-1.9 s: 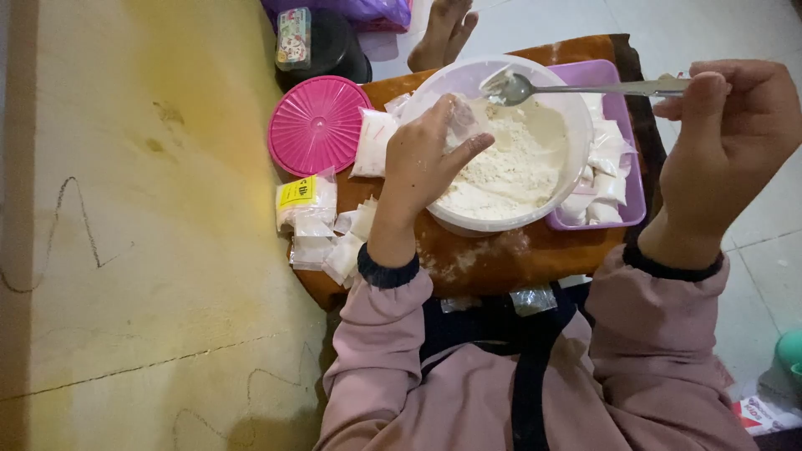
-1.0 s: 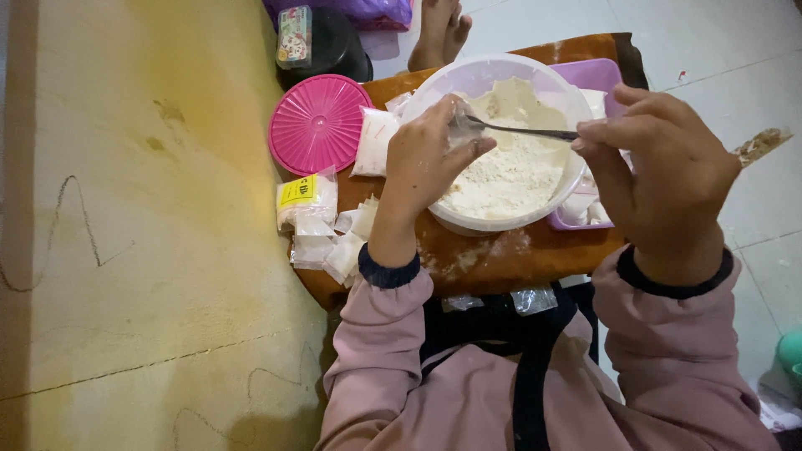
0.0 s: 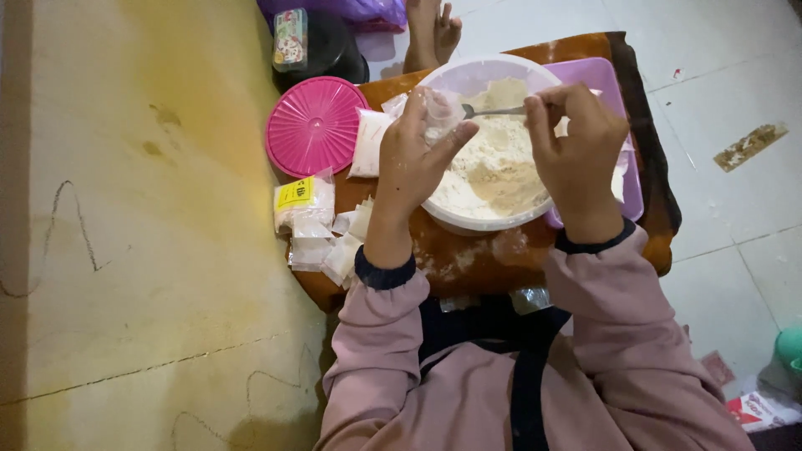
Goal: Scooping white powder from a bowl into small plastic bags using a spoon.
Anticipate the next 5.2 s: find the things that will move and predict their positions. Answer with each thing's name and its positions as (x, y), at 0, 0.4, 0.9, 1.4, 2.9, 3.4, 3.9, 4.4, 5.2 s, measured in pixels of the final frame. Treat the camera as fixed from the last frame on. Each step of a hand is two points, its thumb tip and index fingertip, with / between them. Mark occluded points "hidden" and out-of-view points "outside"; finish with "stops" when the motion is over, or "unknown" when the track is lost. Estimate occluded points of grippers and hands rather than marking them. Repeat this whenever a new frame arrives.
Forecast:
long metal spoon: (504, 111) (506, 114) (510, 113) (525, 103) (524, 107) (579, 88) (566, 125) (576, 90) (508, 118)
small clear plastic bag: (440, 113) (444, 118) (444, 119) (441, 120) (439, 120) (454, 125) (460, 128) (450, 119) (448, 128)
left hand: (482, 123)/(446, 111) (486, 128)/(450, 115) (487, 128)/(449, 113) (487, 132)/(447, 119) (478, 133)/(448, 117) (488, 142)/(441, 102) (488, 147)/(448, 107) (476, 131)/(458, 109) (476, 133)/(454, 117)
right hand: (530, 93)/(535, 107) (513, 111)/(523, 109) (526, 103)/(527, 107) (558, 93)/(550, 101) (541, 105)/(544, 105) (658, 82)/(644, 80) (624, 111)/(622, 114) (657, 102)/(644, 96) (546, 101)/(533, 107)

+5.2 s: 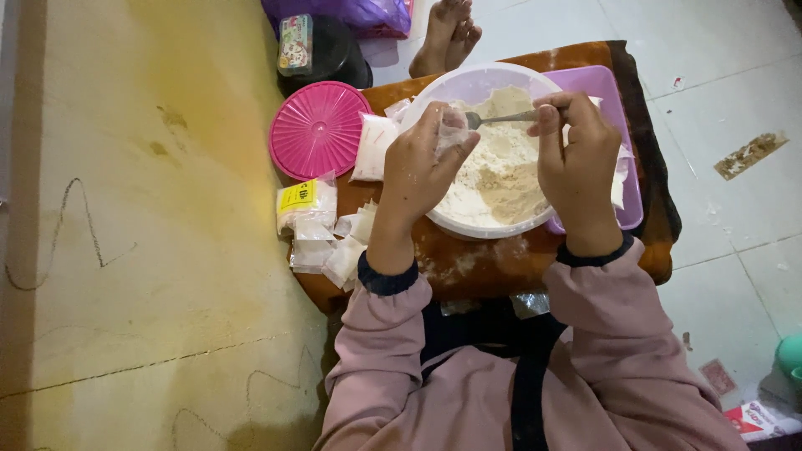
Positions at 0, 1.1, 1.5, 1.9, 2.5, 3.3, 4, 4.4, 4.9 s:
long metal spoon: (511, 118) (513, 120) (513, 120) (512, 121) (513, 123) (519, 121) (530, 112) (584, 110) (592, 115)
left hand: (479, 132)/(457, 117) (495, 155)/(452, 119) (491, 148)/(454, 119) (478, 139)/(453, 123) (485, 146)/(453, 128) (489, 149)/(450, 136) (492, 150)/(449, 132) (490, 149)/(453, 117) (495, 157)/(456, 117)
right hand: (548, 102)/(535, 108) (546, 104)/(536, 112) (548, 103)/(536, 110) (548, 104)/(536, 110) (546, 105)/(537, 113) (542, 105)/(537, 118) (564, 105)/(557, 115) (674, 101)/(667, 97) (698, 84)/(690, 80)

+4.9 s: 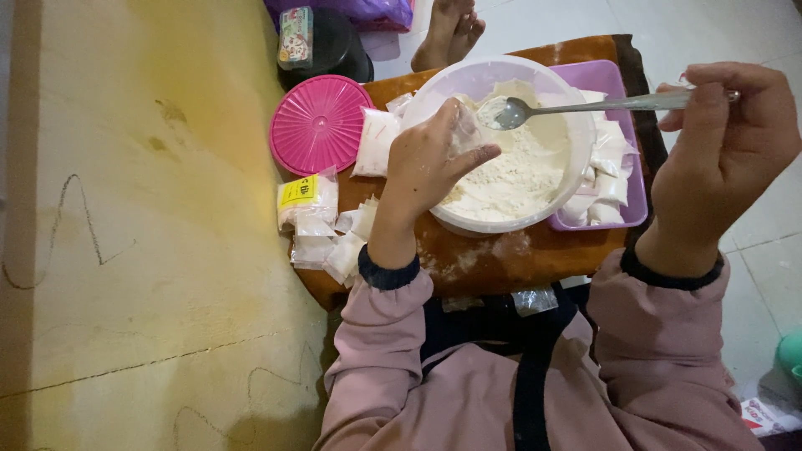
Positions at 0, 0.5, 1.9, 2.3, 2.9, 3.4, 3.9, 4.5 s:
long metal spoon: (599, 106) (544, 133) (524, 107) (520, 111) (523, 115) (524, 111) (538, 102) (518, 115)
small clear plastic bag: (466, 129) (468, 133) (455, 119) (460, 125) (464, 130) (463, 128) (456, 125) (445, 119)
left hand: (499, 150)/(459, 109) (501, 161)/(463, 103) (484, 130)/(452, 109) (495, 143)/(457, 111) (493, 148)/(455, 117) (490, 146)/(453, 112) (484, 140)/(453, 118) (476, 127)/(455, 112)
right hand: (710, 75)/(701, 70) (599, 103)/(604, 120) (568, 107)/(547, 110) (547, 109)/(528, 111) (550, 114)/(534, 114) (553, 111)/(536, 110) (578, 98)/(574, 93) (530, 104)/(538, 113)

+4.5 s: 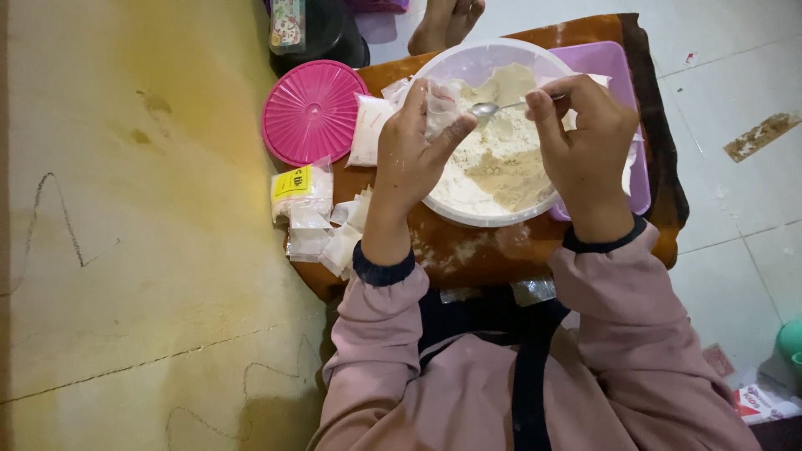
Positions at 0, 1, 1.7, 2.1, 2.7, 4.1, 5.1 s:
long metal spoon: (518, 103) (524, 96) (614, 77) (600, 88) (519, 124) (513, 101) (514, 103)
small clear plastic bag: (440, 109) (443, 111) (455, 115) (462, 115) (458, 117) (454, 111) (449, 113)
left hand: (472, 118)/(451, 100) (476, 122)/(450, 104) (488, 135)/(449, 93) (495, 140)/(451, 90) (495, 140)/(453, 87) (481, 133)/(446, 91) (483, 136)/(436, 89)
right hand: (530, 91)/(538, 101) (546, 90)/(547, 93) (726, 51)/(710, 46) (709, 52)/(690, 48) (575, 131)/(569, 134) (548, 85)/(538, 87) (550, 81)/(540, 86)

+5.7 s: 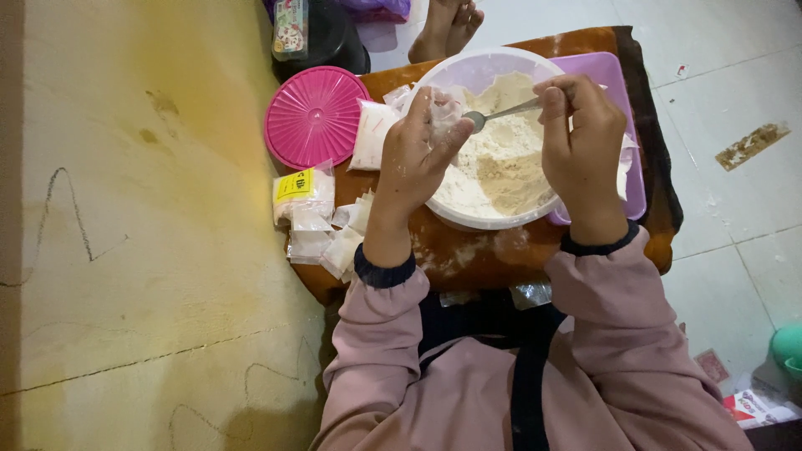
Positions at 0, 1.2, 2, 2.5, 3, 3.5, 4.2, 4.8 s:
long metal spoon: (511, 110) (513, 111) (522, 101) (525, 95) (520, 102) (525, 100) (618, 83) (521, 138)
small clear plastic bag: (445, 113) (452, 117) (450, 119) (447, 116) (448, 119) (449, 119) (461, 120) (456, 125)
left hand: (467, 123)/(453, 102) (484, 139)/(456, 109) (482, 144)/(451, 107) (479, 138)/(447, 105) (481, 141)/(448, 104) (483, 141)/(450, 115) stops
right hand: (548, 90)/(538, 93) (549, 90)/(539, 93) (565, 88)/(556, 89) (561, 86)/(552, 84) (548, 93)/(543, 89) (564, 85)/(558, 83) (727, 62)/(717, 55) (569, 141)/(568, 163)

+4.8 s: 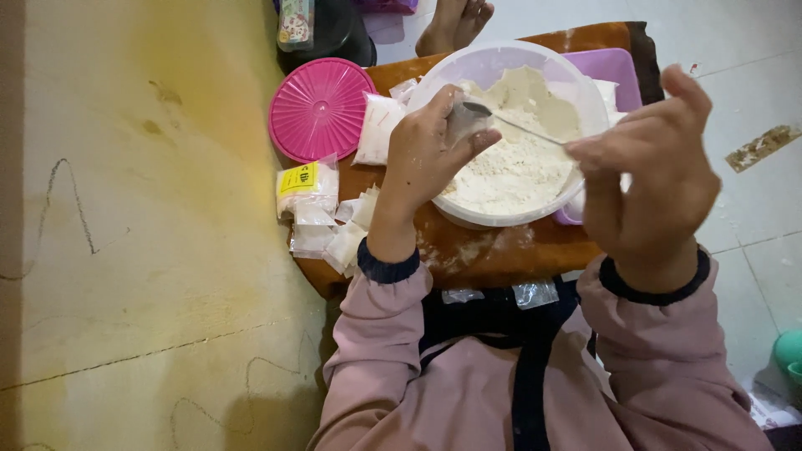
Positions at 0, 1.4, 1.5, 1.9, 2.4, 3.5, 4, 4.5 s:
long metal spoon: (533, 133) (525, 96) (525, 96) (521, 101) (526, 102) (560, 91) (631, 77) (602, 100)
left hand: (498, 135)/(466, 96) (487, 130)/(457, 110) (488, 131)/(458, 109) (487, 131)/(458, 107) (487, 130)/(459, 108) (494, 135)/(464, 117) (500, 140)/(466, 111) (501, 141)/(463, 93)
right hand: (582, 137)/(580, 159) (550, 90)/(547, 90) (550, 90)/(547, 87) (554, 91)/(547, 88) (565, 86)/(559, 89) (618, 77)/(609, 75) (749, 57)/(746, 49) (700, 69)/(691, 78)

